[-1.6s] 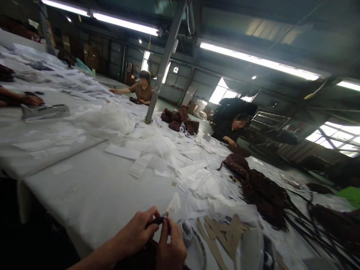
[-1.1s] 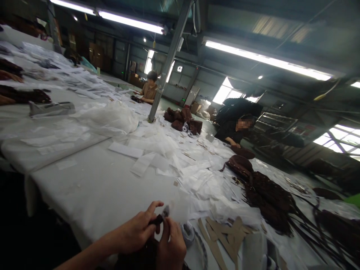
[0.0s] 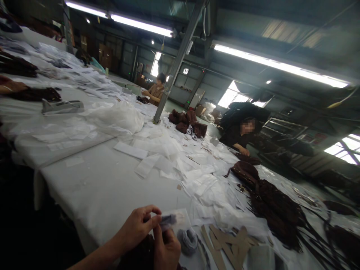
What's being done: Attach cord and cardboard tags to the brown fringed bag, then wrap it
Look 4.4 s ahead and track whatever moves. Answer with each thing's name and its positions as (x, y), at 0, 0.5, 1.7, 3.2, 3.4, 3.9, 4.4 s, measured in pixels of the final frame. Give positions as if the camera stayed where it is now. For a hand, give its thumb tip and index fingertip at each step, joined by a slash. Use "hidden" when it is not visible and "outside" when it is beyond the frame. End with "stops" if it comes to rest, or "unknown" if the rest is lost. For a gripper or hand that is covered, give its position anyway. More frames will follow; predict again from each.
translucent white strap sleeve: (175, 219) (170, 221) (176, 212) (161, 214) (161, 218) (165, 216) (155, 197)
left hand: (161, 216)/(159, 215) (157, 212)/(153, 221) (153, 221)/(154, 225) (144, 225)/(148, 225) (147, 226)/(150, 236) (145, 223)/(141, 236) (146, 209)/(146, 215)
right hand: (156, 223)/(154, 234) (175, 230)/(172, 243) (168, 215)/(165, 226) (145, 230)/(144, 238) (155, 227)/(152, 231) (166, 214)/(164, 214) (158, 213)/(152, 214)

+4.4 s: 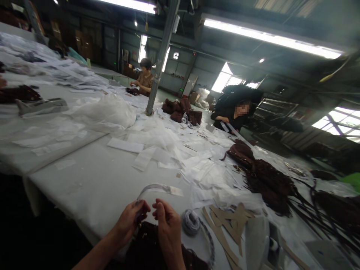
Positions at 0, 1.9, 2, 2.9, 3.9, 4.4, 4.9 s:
brown fringed bag: (150, 248) outside outside outside outside outside outside
translucent white strap sleeve: (155, 187) (184, 225) (187, 231) (186, 228) (193, 234) (189, 224) (187, 220)
right hand: (159, 203)/(154, 204) (189, 207)/(196, 199) (194, 209)/(197, 201) (223, 222)/(214, 228) (183, 240)/(192, 227) (191, 235)/(192, 232) (190, 231)/(189, 225)

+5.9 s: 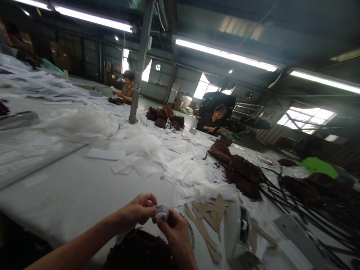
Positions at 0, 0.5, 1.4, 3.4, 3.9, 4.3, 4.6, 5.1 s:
translucent white strap sleeve: (161, 212) (161, 213) (162, 219) hidden hidden hidden (154, 219) (151, 227)
left hand: (158, 209)/(155, 204) (163, 205)/(159, 207) (161, 220)/(164, 221) unknown
right hand: (157, 219)/(156, 215) (157, 214)/(157, 208) (161, 226)/(165, 210) unknown

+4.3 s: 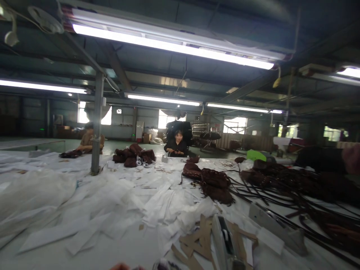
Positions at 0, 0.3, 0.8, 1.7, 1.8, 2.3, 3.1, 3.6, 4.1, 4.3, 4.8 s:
translucent white strap sleeve: hidden outside outside outside outside outside outside outside (117, 269) outside (118, 267)
tan cardboard strip: hidden hidden hidden hidden hidden hidden (189, 247) (187, 242) (176, 238) (186, 242) outside

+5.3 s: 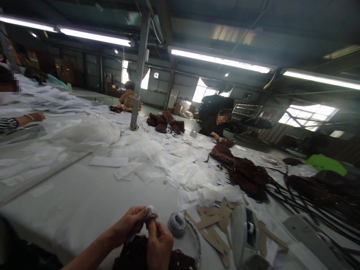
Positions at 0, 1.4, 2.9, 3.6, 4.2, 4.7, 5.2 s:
translucent white strap sleeve: (151, 213) (155, 224) (156, 225) (154, 237) (154, 238) (152, 229) (152, 231)
tan cardboard strip: (152, 222) (157, 220) (155, 220) (158, 232) (158, 234) (152, 236) (153, 231)
left hand: (151, 209)/(152, 219) (152, 225)/(155, 223) (154, 231)/(158, 231) (154, 234)/(147, 244) (155, 233)/(152, 244) (152, 221)/(150, 231) (153, 226)/(152, 233)
right hand: (151, 218)/(147, 229) (156, 228)/(155, 237) (158, 229)/(151, 246) (159, 221)/(156, 229) (159, 217)/(157, 224) (162, 249)/(160, 232) (157, 246)/(149, 244)

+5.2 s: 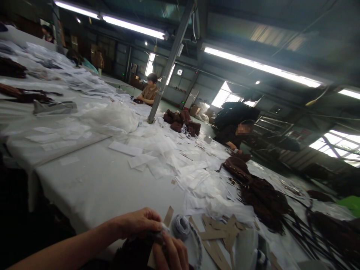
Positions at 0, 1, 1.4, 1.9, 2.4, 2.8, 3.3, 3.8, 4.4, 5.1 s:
tan cardboard strip: (163, 231) (168, 222) (169, 223) (167, 225) (166, 227) (165, 229) (166, 220) (166, 215) (167, 220) (168, 223)
left hand: (164, 226)/(160, 232) (163, 240)/(165, 241) (163, 239)/(165, 239) (162, 235)/(160, 237) unknown
right hand: (164, 247)/(157, 242) (165, 233)/(164, 227) (167, 234)/(171, 228) (165, 245)/(165, 228) (164, 242)/(164, 230) (166, 240)/(161, 239) (164, 238)/(161, 237) (163, 234)/(165, 225) (166, 234)/(166, 230) (168, 230)/(166, 229)

